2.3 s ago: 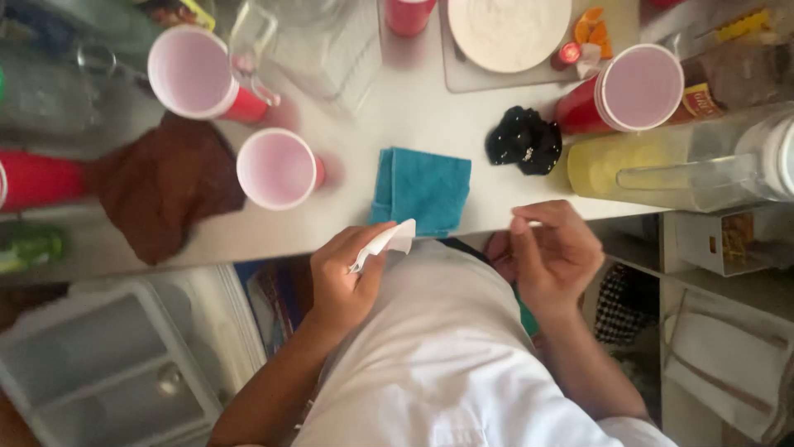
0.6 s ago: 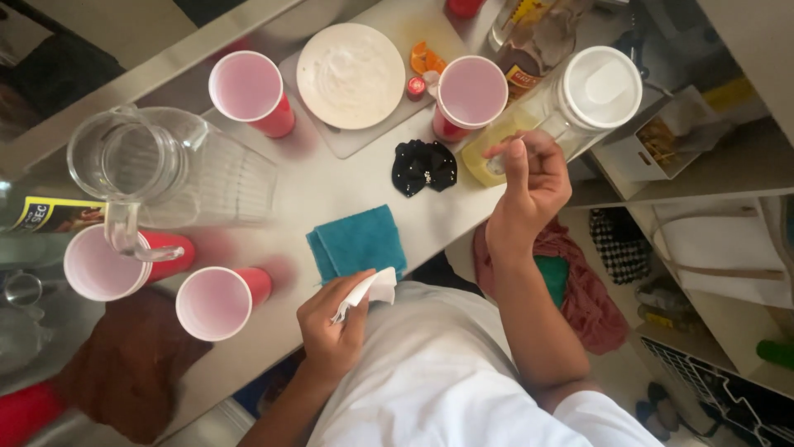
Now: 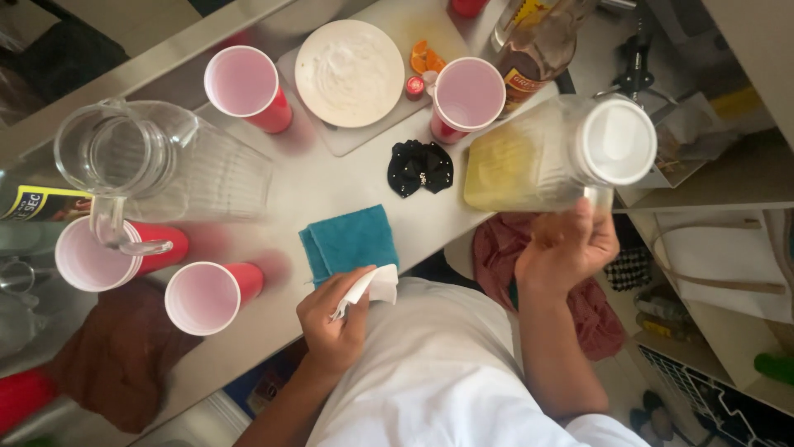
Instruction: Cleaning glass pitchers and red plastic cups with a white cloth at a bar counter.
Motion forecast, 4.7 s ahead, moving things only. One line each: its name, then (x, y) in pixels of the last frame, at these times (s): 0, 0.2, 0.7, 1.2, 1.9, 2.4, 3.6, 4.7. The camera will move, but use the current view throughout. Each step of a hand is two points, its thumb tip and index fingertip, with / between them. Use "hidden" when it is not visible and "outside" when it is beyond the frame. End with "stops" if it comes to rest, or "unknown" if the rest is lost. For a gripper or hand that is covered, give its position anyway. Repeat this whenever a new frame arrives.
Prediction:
white folded cloth: (371, 287) (371, 287) (364, 285) (352, 288) (348, 286) (348, 251) (447, 202) (417, 233)
white-lidded glass pitcher of yellow drink: (552, 156) (560, 170) (511, 225) (449, 243) (421, 221) (441, 211) (456, 203) (475, 209)
left hand: (367, 286)/(368, 267) (367, 285)/(368, 266) (358, 287)/(359, 265) (347, 289)/(346, 268) (342, 287)/(342, 266) (342, 258)/(345, 231) (436, 230)/(444, 177) (441, 281)/(426, 221)
right hand: (584, 205)/(571, 230) (610, 220)/(596, 247) (561, 277)/(557, 296) (501, 296)/(496, 294) (485, 263)/(471, 267) (515, 244)/(504, 244) (550, 236)/(519, 263) (557, 218)/(551, 235)

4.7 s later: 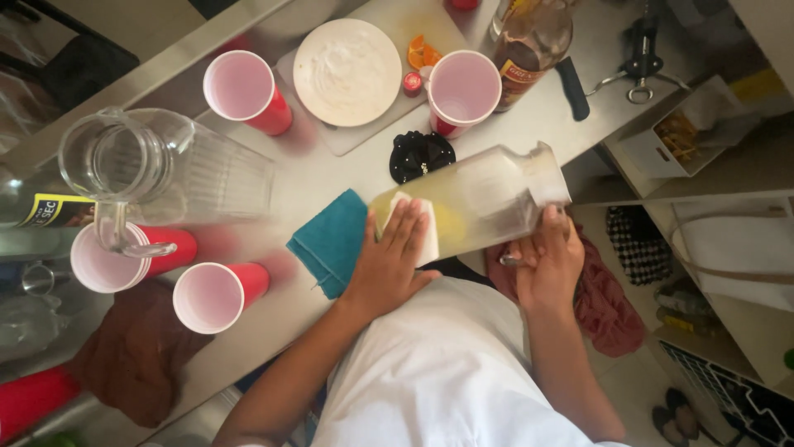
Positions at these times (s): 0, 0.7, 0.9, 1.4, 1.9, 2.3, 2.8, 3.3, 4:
white folded cloth: (414, 227) (422, 229) (390, 220) (460, 209) (365, 202) (443, 230) (374, 192) (372, 228) (376, 210)
white-lidded glass pitcher of yellow drink: (471, 202) (473, 196) (465, 198) (439, 190) (446, 190) (435, 188) (435, 191) (435, 194) (434, 198)
left hand: (439, 276)/(423, 216) (446, 294)/(437, 216) (423, 276)/(391, 205) (488, 301)/(466, 189) (417, 254)/(359, 182) (470, 299)/(452, 212) (429, 253)/(366, 177) (422, 288)/(377, 216) (418, 269)/(380, 196)
right hand: (555, 211)/(549, 229) (552, 209)/(552, 236) (523, 216)/(542, 226) (496, 211)/(510, 222) (497, 214)/(508, 227) (491, 213)/(505, 221) (478, 217)/(495, 226) (486, 219)/(502, 226) (503, 222)/(496, 238)

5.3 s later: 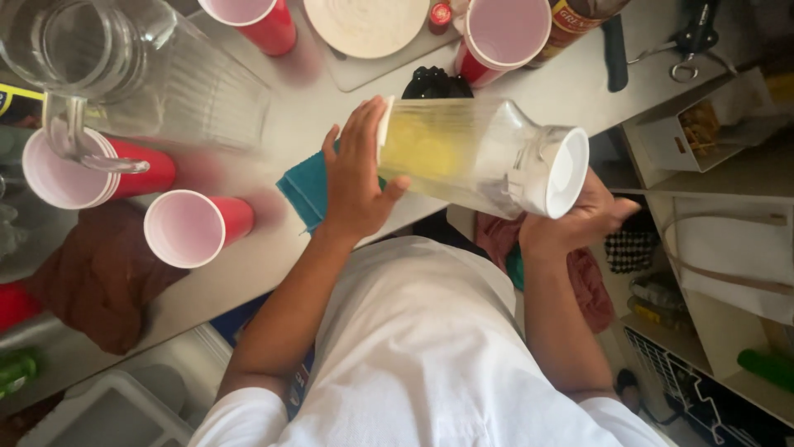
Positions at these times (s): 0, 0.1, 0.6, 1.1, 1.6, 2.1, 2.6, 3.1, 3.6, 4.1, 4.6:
white folded cloth: (383, 128) (378, 126) (451, 138) (374, 134) (455, 148) (379, 148) (475, 152) (396, 143) (427, 148) (365, 153) (429, 172)
white-lidded glass pitcher of yellow drink: (474, 156) (475, 157) (461, 158) (461, 160) (468, 160) (481, 163) (475, 163) (484, 160) (480, 167) (483, 177) (459, 176)
left hand: (413, 180)/(380, 103) (404, 173)/(373, 102) (476, 233)/(450, 111) (390, 190)/(371, 113) (485, 237)/(444, 117) (417, 210)/(374, 126) (509, 263)/(480, 130) (438, 217)/(396, 121) (480, 244)/(426, 124) (405, 217)/(360, 133) (483, 278)/(430, 149)
right hand: (651, 194)/(560, 150) (590, 175)/(548, 180) (565, 173)/(540, 195) (566, 174)/(538, 187) (573, 171)/(549, 191) (593, 177)/(561, 165) (584, 171)/(552, 175) (592, 173)/(560, 166) (588, 174)/(558, 174) (584, 180)/(562, 185) (562, 171)/(544, 184)

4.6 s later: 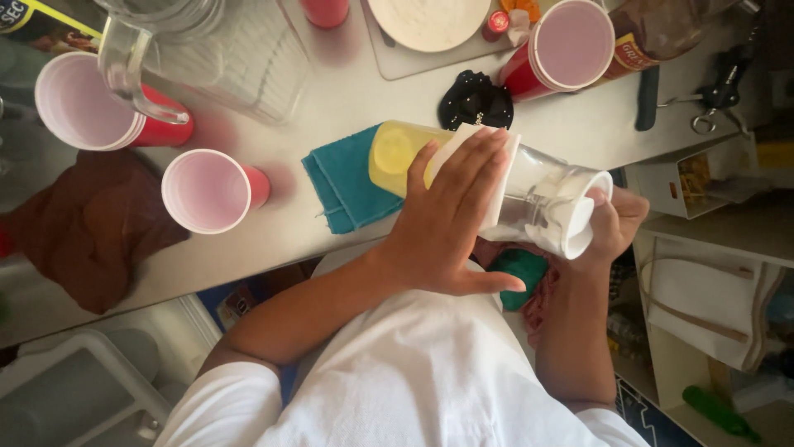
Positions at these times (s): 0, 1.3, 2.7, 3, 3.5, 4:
white folded cloth: (489, 171) (429, 173) (514, 202) (459, 168) (500, 154) (433, 140)
white-lidded glass pitcher of yellow drink: (491, 183) (497, 195) (500, 200) (509, 204) (506, 186) (518, 190)
left hand: (523, 287)/(496, 148) (468, 212)/(436, 153) (500, 314)/(522, 180) (468, 264)/(476, 160) (483, 259)/(498, 134) (441, 199)/(436, 119)
right hand: (597, 196)/(575, 205) (623, 178)/(604, 202) (603, 184)/(601, 192) (623, 180)/(608, 190) (604, 131)/(597, 150) (611, 157)/(606, 162)

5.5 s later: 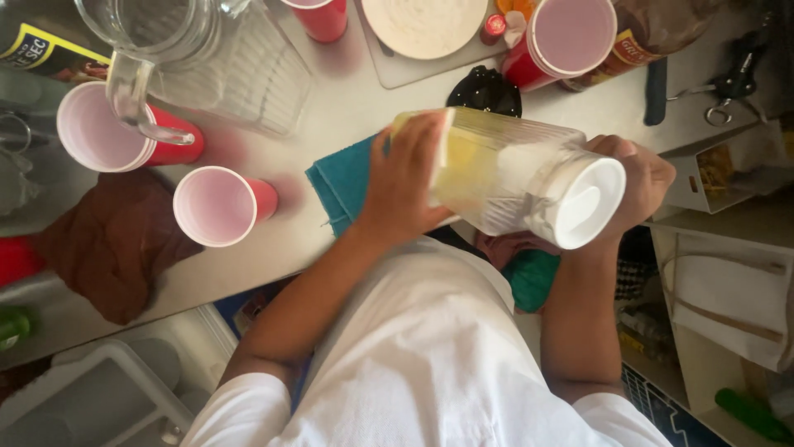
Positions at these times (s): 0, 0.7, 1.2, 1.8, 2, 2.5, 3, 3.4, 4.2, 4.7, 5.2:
white folded cloth: (439, 149) (347, 173) (298, 212) (110, 251) (120, 185) (158, 227) (169, 229) (125, 225) (137, 215) (156, 248) (85, 260)
white-lidded glass pitcher of yellow drink: (509, 174) (497, 124) (479, 110) (436, 76) (385, 79) (338, 58) (305, 51) (260, 56) (229, 42) stops
empty clear glass pitcher: (201, 56) (201, 56) (201, 56) (201, 56) (215, 82) (209, 93) (199, 96) (153, 101) (160, 111) (190, 106) (194, 96)
left hand: (468, 203)/(442, 121) (345, 182)/(361, 169) (313, 224)/(323, 213) (113, 251)/(86, 230) (124, 193)/(110, 171) (159, 230)/(163, 211) (169, 236)/(173, 215) (129, 229)/(111, 202) (133, 223)/(135, 182) (158, 253)/(160, 226) (78, 269)/(91, 236)
right hand: (629, 146)/(608, 190) (619, 119)/(584, 176) (564, 116)/(541, 150) (458, 110)/(486, 102) (370, 107)/(414, 81) (306, 94)/(342, 82) (276, 99)/(304, 89) (231, 114)/(258, 111) (204, 126)/(213, 82) (170, 162)/(156, 160) (101, 192)/(131, 187)

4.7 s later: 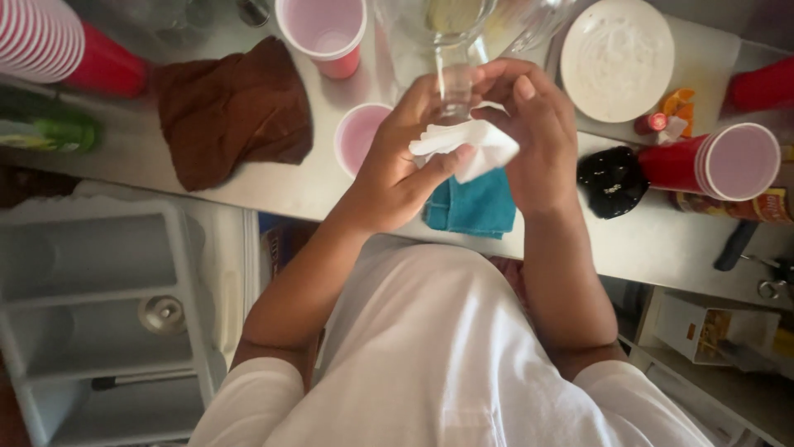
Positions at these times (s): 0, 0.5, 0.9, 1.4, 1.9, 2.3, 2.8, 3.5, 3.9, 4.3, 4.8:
white folded cloth: (469, 147) (361, 118) (401, 129) (419, 135) (559, 158) (602, 140) (680, 192) (586, 202) (674, 199) (594, 161) (596, 192)
empty clear glass pitcher: (440, 40) (443, 33) (476, 44) (603, 108) (667, 184) (658, 200) (633, 207) (632, 210) (629, 202) stops
left hand: (477, 152)/(484, 131) (363, 123)/(372, 101) (400, 130)/(404, 109) (420, 141)/(421, 119) (570, 162)/(565, 147) (607, 142)/(594, 143) (658, 250)/(704, 179) (573, 279)/(605, 202) (639, 266)/(683, 187) (588, 227)/(603, 151) (588, 258)/(613, 191)
right hand: (527, 84)/(487, 73) (434, 72)/(447, 82) (512, 56)/(526, 96) (712, 187)/(723, 178) (757, 241)/(720, 267) (776, 267)/(738, 297) outside/(746, 305) (793, 278)/(749, 300) (723, 256)/(734, 282) (725, 250)/(735, 278) (724, 245)/(733, 269)

